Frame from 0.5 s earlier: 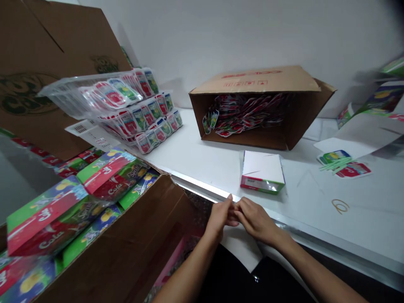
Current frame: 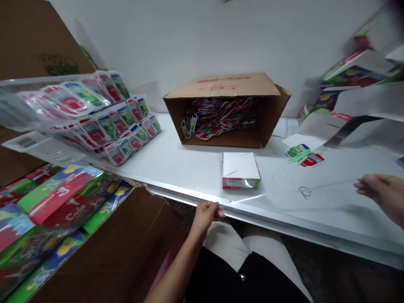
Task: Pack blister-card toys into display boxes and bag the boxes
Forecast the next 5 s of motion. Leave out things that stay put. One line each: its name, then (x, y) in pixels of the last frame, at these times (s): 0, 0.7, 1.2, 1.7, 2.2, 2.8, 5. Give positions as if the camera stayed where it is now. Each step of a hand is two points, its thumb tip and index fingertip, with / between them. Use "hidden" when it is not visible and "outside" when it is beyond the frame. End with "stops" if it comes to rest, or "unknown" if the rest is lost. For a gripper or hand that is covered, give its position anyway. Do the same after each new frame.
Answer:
display box in clear plastic bag: (241, 171) (241, 171) (240, 170) (241, 171) (241, 172) (242, 171) outside
left hand: (220, 200)/(221, 210) (213, 192)/(232, 192) (223, 196)/(233, 189) (229, 191)/(235, 183) (228, 196)/(233, 186) (223, 182)/(224, 175) outside/(166, 235)
right hand: (362, 171)/(357, 183) (290, 188)/(273, 187) (265, 192)/(256, 194) (265, 193)/(260, 195) (267, 199)/(260, 199) (266, 181)/(263, 187) unknown

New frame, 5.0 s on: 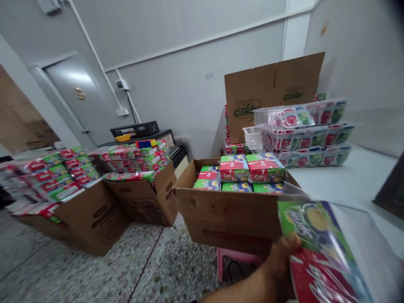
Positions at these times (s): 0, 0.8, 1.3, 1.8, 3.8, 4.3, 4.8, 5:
display box in clear plastic bag: (325, 252) (208, 162) (210, 161) (211, 156) hidden hidden hidden hidden
open display box with white interior: hidden hidden hidden hidden outside (403, 212) stops
left hand: (291, 234)/(335, 241) (205, 177)/(204, 153) (211, 175)/(209, 159) (266, 142)/(259, 128) (376, 210)/(368, 198) unknown

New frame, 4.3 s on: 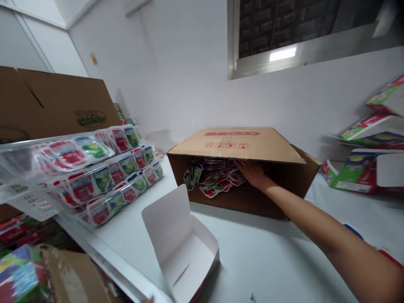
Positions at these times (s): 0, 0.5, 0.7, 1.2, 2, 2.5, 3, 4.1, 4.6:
stack of red and green blister cards: hidden hidden hidden outside outside (280, 294) (261, 288) (271, 298) (265, 300)
loose bunch of blister cards: hidden (245, 191) (255, 229) (267, 229) stops
right hand: (245, 170)/(235, 162) (261, 209)/(250, 203) (282, 247)/(266, 236) outside (283, 274)/(266, 262) outside/(284, 299) outside outside/(276, 259) outside/(269, 299)

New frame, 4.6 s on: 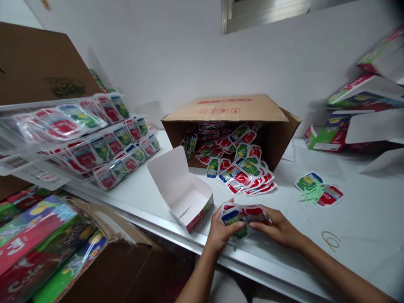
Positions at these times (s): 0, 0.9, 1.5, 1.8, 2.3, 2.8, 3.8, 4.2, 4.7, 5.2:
stack of red and green blister cards: (244, 215) (244, 219) (242, 216) (242, 221) (244, 217) (244, 222) (244, 225) (245, 224) (244, 224) (247, 225)
red and green blister card: (218, 167) (218, 167) (218, 167) (218, 167) (218, 167) (218, 167) (218, 174) (224, 182) (229, 185) hidden
left hand: (245, 225)/(233, 200) (241, 224)/(241, 219) (242, 223)/(231, 206) (242, 226)/(236, 216) (240, 224)/(235, 218) (241, 227)/(238, 217) (243, 228)/(238, 218) (243, 231)/(238, 220) (244, 231)/(237, 219) (243, 230)/(230, 208)
right hand: (251, 225)/(246, 216) (252, 191)/(254, 196) (252, 213)/(249, 220) (240, 193)/(231, 183) (253, 205)/(243, 205) (242, 186)/(235, 183) (220, 181)/(220, 183) (225, 181)/(230, 174) (232, 183)/(232, 174) (259, 208)/(248, 214)

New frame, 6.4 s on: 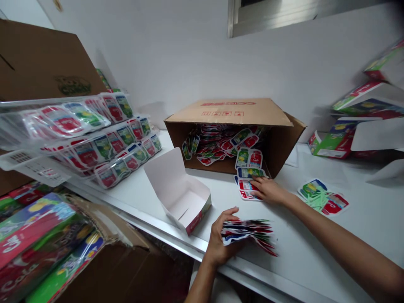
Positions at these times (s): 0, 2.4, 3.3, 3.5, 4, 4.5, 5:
stack of red and green blister cards: (247, 233) (252, 225) (254, 228) (253, 225) (256, 232) (258, 232) (252, 227)
red and green blister card: hidden hidden (236, 156) (230, 171) (241, 193) hidden hidden
left hand: (245, 242)/(239, 222) (246, 241)/(231, 202) (247, 242)/(240, 217) (247, 242)/(232, 201) (246, 247)/(240, 219) (248, 249)/(231, 207) (242, 235)/(241, 221)
right hand: (252, 191)/(249, 183) (267, 200)/(255, 218) (254, 204)/(255, 217) (232, 184)/(232, 169) (242, 206)/(240, 198) (263, 204)/(260, 219) (248, 145)/(242, 144)

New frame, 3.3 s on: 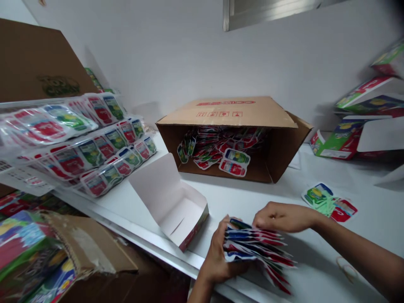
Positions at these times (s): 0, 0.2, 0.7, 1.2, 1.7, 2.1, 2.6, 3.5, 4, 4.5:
stack of red and green blister cards: (258, 247) (256, 243) (260, 252) (262, 251) (255, 246) (259, 252) (261, 255) (261, 255) (261, 249) (261, 243)
red and green blister card: (235, 162) (229, 178) (241, 203) hidden hidden hidden hidden hidden hidden hidden
red and green blister card: hidden hidden hidden hidden hidden (244, 175) (251, 221) hidden hidden hidden
left hand: (250, 264)/(241, 232) (249, 263)/(232, 213) (249, 270)/(241, 236) (251, 271)/(231, 220) (244, 257)/(242, 236) (253, 277)/(245, 237) (251, 277)/(240, 243) (253, 275)/(243, 232) unknown
right hand: (256, 219)/(258, 232) (231, 191)/(231, 175) (242, 215)/(240, 206) (266, 217)/(263, 235) (247, 148)/(241, 147) (254, 174)/(250, 174) (250, 195)/(244, 198) (246, 220)/(253, 227) (240, 153)/(236, 154) (267, 203)/(257, 209)

